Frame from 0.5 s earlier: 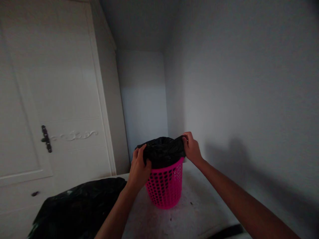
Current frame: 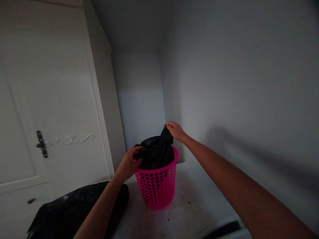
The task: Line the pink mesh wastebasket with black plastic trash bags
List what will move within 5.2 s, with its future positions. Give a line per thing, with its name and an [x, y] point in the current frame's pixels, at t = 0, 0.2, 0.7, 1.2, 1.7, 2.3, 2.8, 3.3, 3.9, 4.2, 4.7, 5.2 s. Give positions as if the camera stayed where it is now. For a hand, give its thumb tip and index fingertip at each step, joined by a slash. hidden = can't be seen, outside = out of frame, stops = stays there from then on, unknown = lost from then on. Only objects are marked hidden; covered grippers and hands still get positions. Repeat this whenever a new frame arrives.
black trash bag with rubbish: [156, 155] [154, 156] [152, 154] [152, 154] [155, 156] [153, 155] [148, 152] [152, 156] stops
left hand: [140, 159]/[141, 148] [138, 145]/[137, 144] [132, 150]/[129, 145] [136, 131]/[134, 127] [143, 139]/[145, 140] [133, 155]/[131, 142] [125, 136]/[125, 130] [135, 133]/[131, 138] [136, 130]/[138, 136] [138, 127]/[150, 131] [140, 130]/[150, 131] [152, 138]/[152, 139]
right hand: [167, 125]/[163, 127] [146, 132]/[147, 129] [151, 128]/[145, 134] [163, 130]/[153, 127] [167, 149]/[166, 132] [176, 144]/[172, 138] [174, 135]/[172, 135] [152, 144]/[149, 142] [148, 133]/[149, 139] [150, 126]/[152, 135] [152, 132]/[150, 138] [147, 141]/[147, 140]

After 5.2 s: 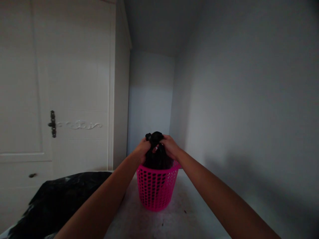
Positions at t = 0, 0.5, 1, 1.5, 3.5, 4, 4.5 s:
pink mesh wastebasket: [156, 181] [156, 181] [156, 181] [156, 181] [156, 173] stops
black trash bag with rubbish: [158, 157] [157, 159] [158, 159] [157, 159] [199, 113] [204, 145] [209, 180]
left hand: [160, 139]/[159, 140] [154, 134]/[157, 139] [156, 141]/[161, 140] [152, 138]/[155, 140] [153, 193]/[139, 175] stops
right hand: [155, 141]/[154, 140] [153, 137]/[153, 142] [155, 145]/[154, 144] [155, 149]/[156, 135] [205, 106]/[204, 102] unknown

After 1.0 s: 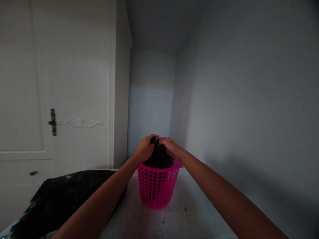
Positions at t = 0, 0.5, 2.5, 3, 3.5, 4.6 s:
pink mesh wastebasket: [157, 179] [157, 179] [157, 171] [157, 170] [156, 171] [156, 174]
black trash bag with rubbish: [159, 158] [158, 157] [200, 112] [204, 144] [209, 179] [200, 186]
empty black trash bag: [70, 200] [70, 200] [70, 200] [70, 200] [70, 200] [86, 185]
left hand: [157, 140]/[161, 139] [153, 137]/[156, 139] [153, 191]/[140, 174] [153, 191]/[139, 174] [152, 191]/[139, 174] [88, 200]/[90, 206]
right hand: [155, 144]/[155, 142] [156, 148]/[156, 134] [206, 105]/[205, 101] unknown

